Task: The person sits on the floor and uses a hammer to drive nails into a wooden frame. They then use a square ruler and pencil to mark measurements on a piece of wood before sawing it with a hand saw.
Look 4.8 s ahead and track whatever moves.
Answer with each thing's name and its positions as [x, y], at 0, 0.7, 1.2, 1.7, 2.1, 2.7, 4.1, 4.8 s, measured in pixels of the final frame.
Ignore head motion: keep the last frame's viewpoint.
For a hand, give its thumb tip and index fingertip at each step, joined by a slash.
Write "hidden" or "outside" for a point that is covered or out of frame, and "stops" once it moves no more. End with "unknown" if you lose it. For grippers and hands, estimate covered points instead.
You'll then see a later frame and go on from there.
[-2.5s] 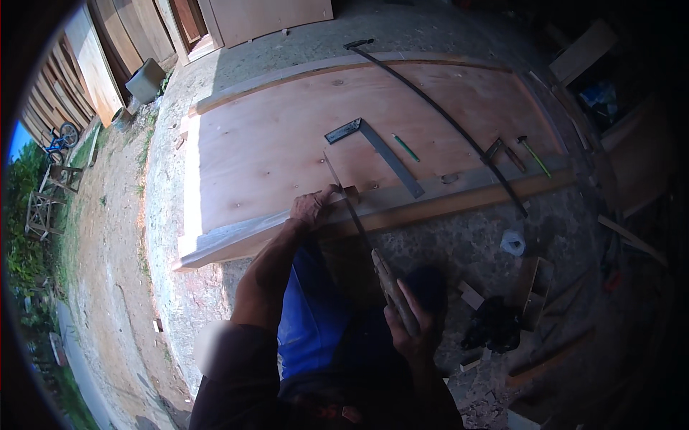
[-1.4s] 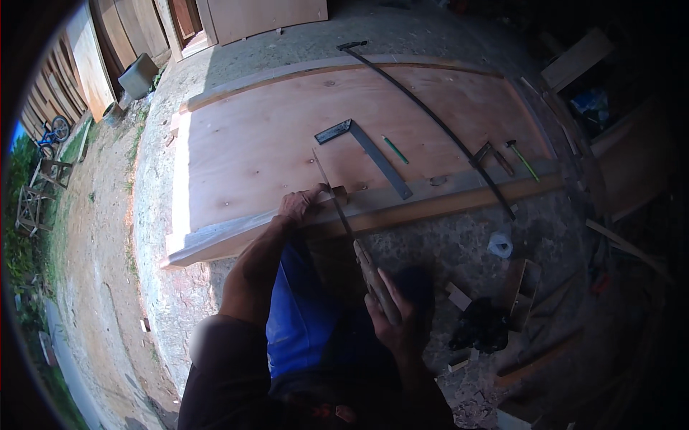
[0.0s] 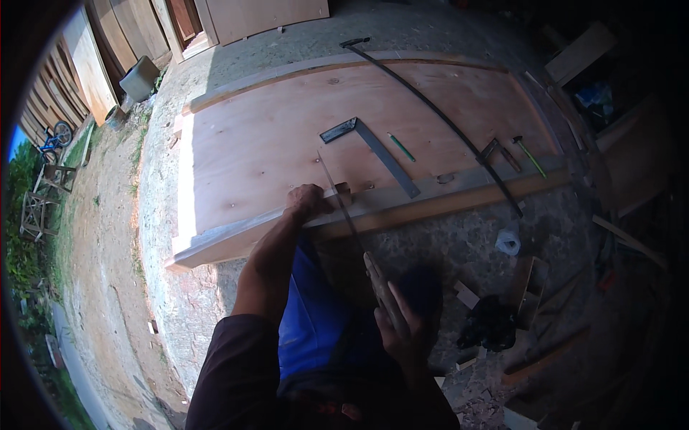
hand saw with wooden handle: [361, 243] [367, 258] [344, 200] [345, 222] [336, 188] [348, 200] [339, 181] [354, 235]
right hand: [380, 313]/[391, 285] [389, 325]/[398, 299] [363, 253]/[372, 228] [370, 288]/[380, 264] [352, 240]/[362, 215] [359, 258]/[369, 235] [350, 235]/[358, 212] [370, 293]/[376, 269]

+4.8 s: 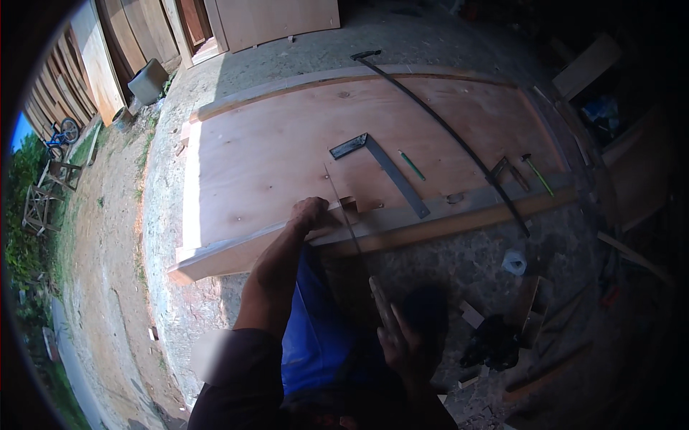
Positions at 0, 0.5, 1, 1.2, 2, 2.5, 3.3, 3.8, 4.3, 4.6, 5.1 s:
hand saw with wooden handle: [362, 258] [357, 256] [362, 255] [358, 270] [358, 253] [353, 254] [355, 216] [349, 222] [354, 227] [378, 296] [378, 297]
left hand: [337, 224]/[323, 216] [337, 226]/[322, 217] [336, 222]/[323, 216] [332, 220]/[321, 215] [332, 221]/[322, 215] [333, 226]/[319, 216] [333, 218]/[323, 213] [333, 221]/[320, 214] [332, 216]/[324, 213] [331, 219]/[320, 216] [327, 213]/[323, 215]
right hand: [376, 316]/[383, 292] [381, 321]/[384, 297] [378, 317]/[385, 294] [381, 327]/[388, 304] [378, 314]/[381, 289] [378, 319]/[385, 293] [366, 278]/[372, 253] [366, 282]/[373, 257] [371, 291]/[377, 266] [399, 351]/[404, 326] [394, 361]/[397, 337]

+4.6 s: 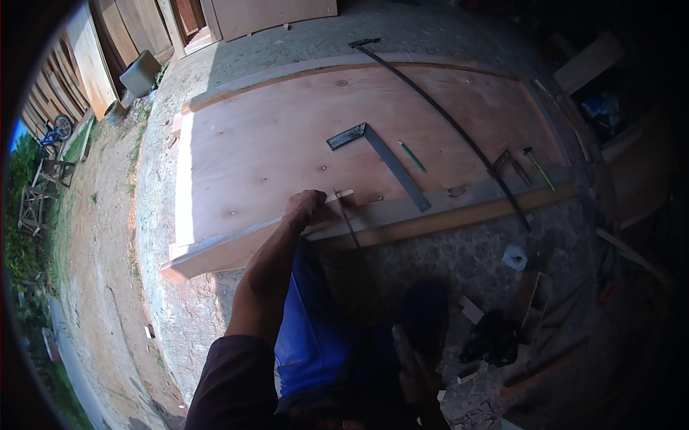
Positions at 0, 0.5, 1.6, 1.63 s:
hand saw with wooden handle: [379, 292] [379, 293] [367, 265] [363, 247]
right hand: [401, 349]/[406, 324] [396, 359]/[399, 335] [393, 342]/[396, 317] [384, 321]/[387, 295]

